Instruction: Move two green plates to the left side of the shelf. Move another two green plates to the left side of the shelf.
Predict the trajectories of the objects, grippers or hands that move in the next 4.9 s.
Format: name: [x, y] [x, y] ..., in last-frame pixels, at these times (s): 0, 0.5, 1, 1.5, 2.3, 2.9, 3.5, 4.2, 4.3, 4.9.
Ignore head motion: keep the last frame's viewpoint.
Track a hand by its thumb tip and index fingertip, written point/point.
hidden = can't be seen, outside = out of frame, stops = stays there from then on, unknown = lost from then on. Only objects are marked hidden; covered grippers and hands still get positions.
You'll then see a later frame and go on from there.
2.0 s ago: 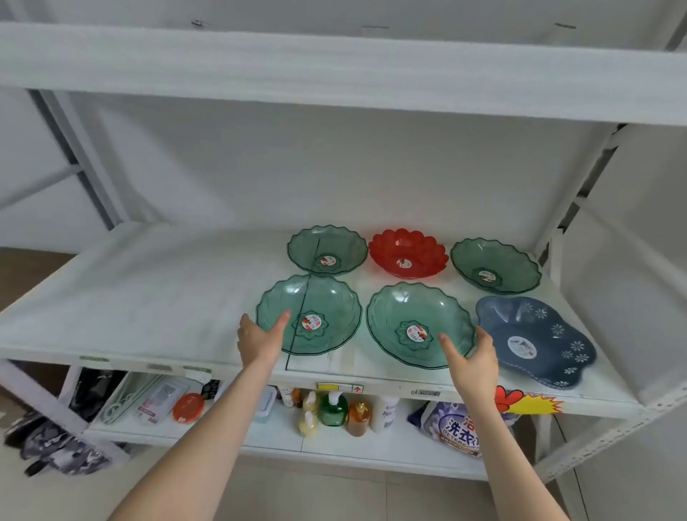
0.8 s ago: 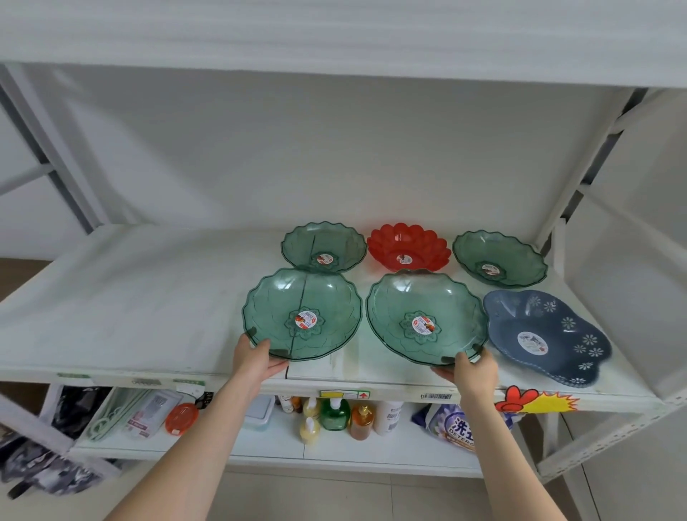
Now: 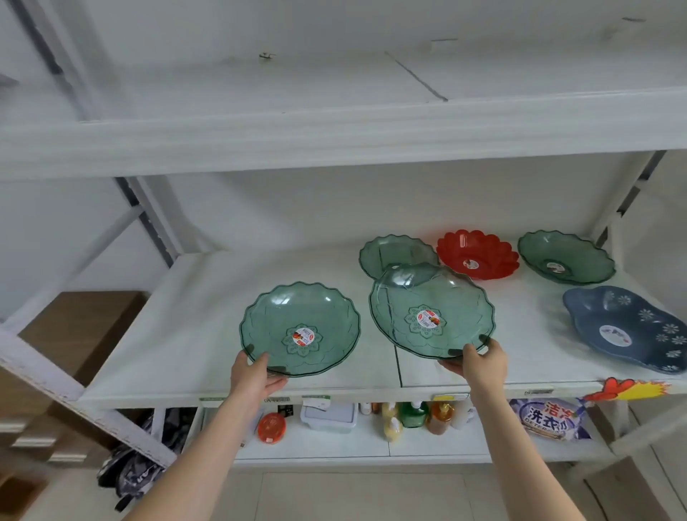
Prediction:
green scalloped plate: [299, 329] [234, 319] [163, 307] [190, 282] [201, 278] [200, 273] stops
green scalloped plate: [433, 312] [351, 302] [270, 293] [271, 273] [278, 274] stops
left hand: [268, 354]/[260, 346] [203, 342]/[199, 336] [127, 327]/[130, 322] [164, 298]/[165, 296] [177, 293]/[177, 296] [162, 299]/[152, 297] [188, 318]/[178, 291] [369, 317]/[347, 289] [389, 315]/[367, 287] [498, 279]/[466, 253]
right hand: [467, 353]/[470, 337] [380, 338]/[386, 324] [286, 327]/[303, 315] [283, 300]/[295, 290] [287, 294]/[297, 295] [274, 297]/[305, 283] [301, 330]/[338, 298] [477, 335]/[503, 293] [505, 334]/[533, 292] [634, 288]/[655, 247]

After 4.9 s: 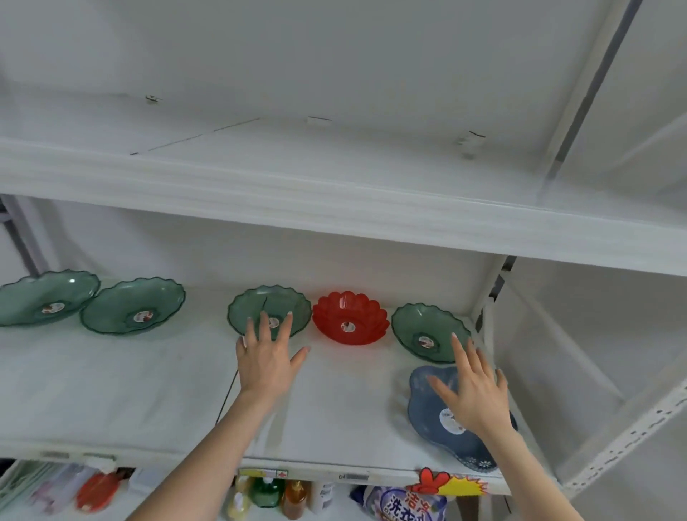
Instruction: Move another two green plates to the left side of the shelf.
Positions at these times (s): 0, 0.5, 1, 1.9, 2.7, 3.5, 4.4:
green scalloped plate: [269, 310] [269, 310] [269, 310] [269, 315] [269, 319] [260, 313] [86, 332]
green scalloped plate: [430, 332] [430, 332] [430, 332] [430, 332] [431, 331] [426, 316] [257, 325]
left hand: [306, 343]/[287, 312] [303, 337]/[276, 312] [285, 330]/[256, 313] [265, 334]/[239, 334] [266, 340]/[265, 332] [252, 341]/[250, 333] [58, 370]/[52, 356]
right hand: [430, 371]/[457, 333] [464, 352]/[486, 325] [455, 346]/[477, 326] [447, 347]/[468, 339] [462, 350]/[457, 350] [468, 337]/[459, 342] [284, 357]/[281, 352]

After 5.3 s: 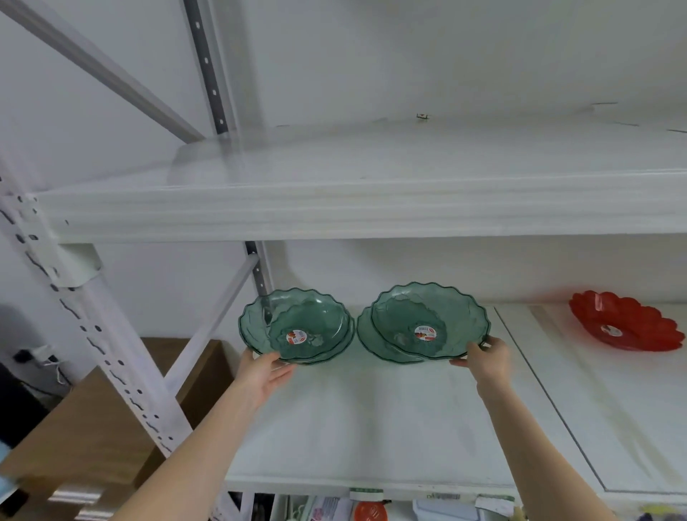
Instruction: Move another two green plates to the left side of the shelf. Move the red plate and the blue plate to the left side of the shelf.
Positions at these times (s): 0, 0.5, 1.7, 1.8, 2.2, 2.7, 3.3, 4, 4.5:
green scalloped plate: [295, 324] [303, 327] [310, 331] [306, 326] stops
green scalloped plate: [430, 320] [412, 322] [402, 329] stops
left hand: [285, 355]/[274, 343] [289, 351]/[284, 343] [292, 346]/[284, 342] [296, 346]/[281, 341] [322, 357]/[298, 330] [439, 400]/[400, 355] [672, 440]/[598, 388] outside outside/[659, 352]
right hand: [474, 348]/[472, 338] [443, 341]/[445, 335] [429, 344]/[441, 343] [427, 345]/[445, 336] [453, 365]/[480, 340] [579, 415]/[611, 377] outside outside outside

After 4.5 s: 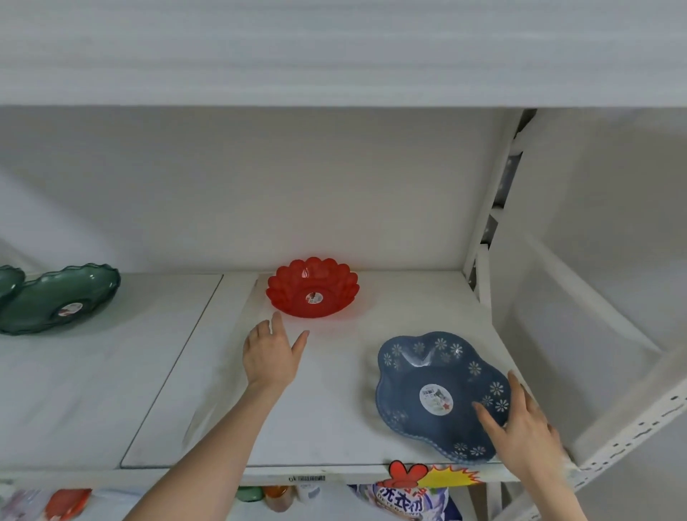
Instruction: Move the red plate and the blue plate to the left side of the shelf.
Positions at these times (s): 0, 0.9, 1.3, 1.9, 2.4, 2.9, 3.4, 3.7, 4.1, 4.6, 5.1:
red flower-shaped plate: [312, 287] [313, 290] [311, 295] [308, 296] [271, 312] [146, 356] outside outside outside outside outside
blue plate with white flowers: [442, 396] [444, 401] [442, 401] [448, 387] [422, 362] [342, 363] [213, 374] [142, 369] [86, 378] [104, 401] [123, 404]
left hand: [305, 331]/[274, 317] [298, 312]/[287, 308] [293, 320]/[284, 311] [289, 321]/[271, 306] [233, 338]/[217, 318] [50, 399]/[41, 374] outside outside outside outside outside
right hand: [476, 400]/[513, 375] [485, 411]/[511, 389] [493, 417]/[508, 398] [509, 406]/[523, 388] [486, 378]/[503, 361] [382, 384]/[401, 362] [189, 393]/[219, 370] [76, 385]/[111, 362] outside/[6, 386] outside/[28, 408] [4, 425]/[39, 416]

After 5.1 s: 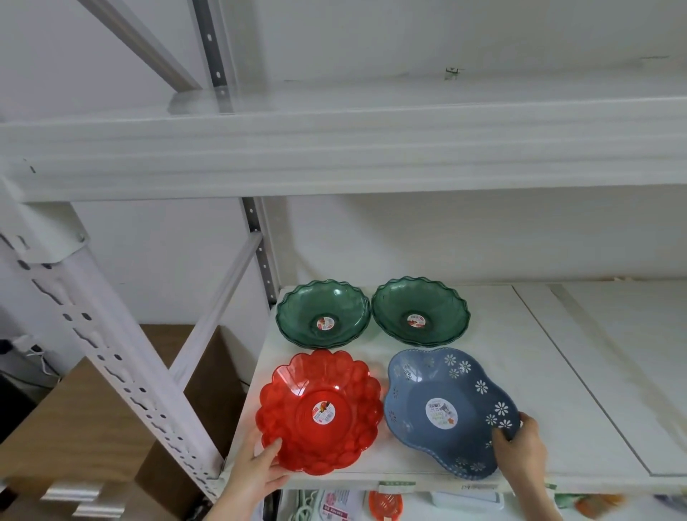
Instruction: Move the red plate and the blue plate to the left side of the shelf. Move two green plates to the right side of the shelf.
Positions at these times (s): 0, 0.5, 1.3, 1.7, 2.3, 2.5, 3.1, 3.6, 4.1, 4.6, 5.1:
green scalloped plate: [323, 317] [323, 317] [323, 317] [323, 317] [323, 317] [323, 317] [324, 316] [337, 306] [387, 311] [482, 323] [594, 318]
green scalloped plate: [420, 315] [420, 315] [420, 315] [420, 315] [420, 315] [420, 315] [422, 315] [451, 304] [522, 312] [632, 321] outside
green scalloped plate: [323, 313] [323, 313] [323, 313] [323, 313] [323, 313] [323, 313] [324, 312] [337, 301] [386, 307] [482, 318] [594, 313]
green scalloped plate: [421, 310] [421, 310] [421, 310] [421, 310] [421, 310] [421, 310] [423, 311] [451, 300] [522, 308] [632, 316] outside
red flower-shaped plate: [319, 411] [319, 411] [321, 398] stops
blue plate with white flowers: [450, 411] [450, 414] [441, 397] stops
left hand: [285, 433]/[270, 417] [280, 432]/[264, 428] [278, 337]/[241, 329] [293, 312]/[253, 294] [305, 325]/[272, 312] [295, 331]/[280, 324] [290, 327]/[283, 315] [299, 314]/[286, 299] [346, 327]/[331, 306] [442, 340]/[425, 316] [562, 339]/[531, 313]
right hand: [499, 432]/[515, 424] [501, 424]/[525, 418] [501, 345]/[532, 327] [468, 308]/[501, 284] [443, 323]/[471, 308] [450, 327]/[466, 317] [462, 328]/[469, 314] [494, 321]/[503, 306] [576, 337]/[587, 320] outside outside

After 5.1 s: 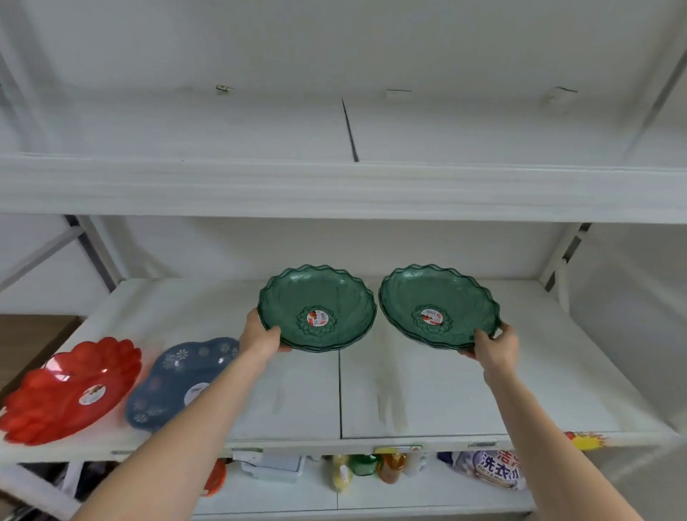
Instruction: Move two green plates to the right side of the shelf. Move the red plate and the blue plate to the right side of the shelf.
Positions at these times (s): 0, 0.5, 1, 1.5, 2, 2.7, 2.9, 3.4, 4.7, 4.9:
green scalloped plate: [317, 312] [409, 310] [431, 312] stops
green scalloped plate: [439, 310] [519, 304] [522, 306] [501, 312] [499, 310] [498, 302] stops
green scalloped plate: [317, 307] [410, 306] [431, 309] stops
green scalloped plate: [440, 306] [520, 300] [523, 303] [502, 309] [499, 307] [498, 299] stops
left hand: [274, 328]/[264, 307] [375, 327]/[357, 307] [407, 328]/[386, 313] [411, 331]/[394, 317] [416, 323]/[403, 320] [396, 352]/[358, 337] [367, 370]/[330, 351] [262, 391]/[220, 365] [26, 407]/outside [32, 409]/[6, 386]
right hand: [477, 334]/[493, 322] [568, 325]/[578, 313] [567, 324]/[574, 314] [543, 327]/[551, 318] [537, 321]/[546, 322] [525, 337]/[539, 311] [501, 350]/[512, 319] [400, 380]/[424, 342] [199, 407]/[245, 382] [205, 406]/[249, 383]

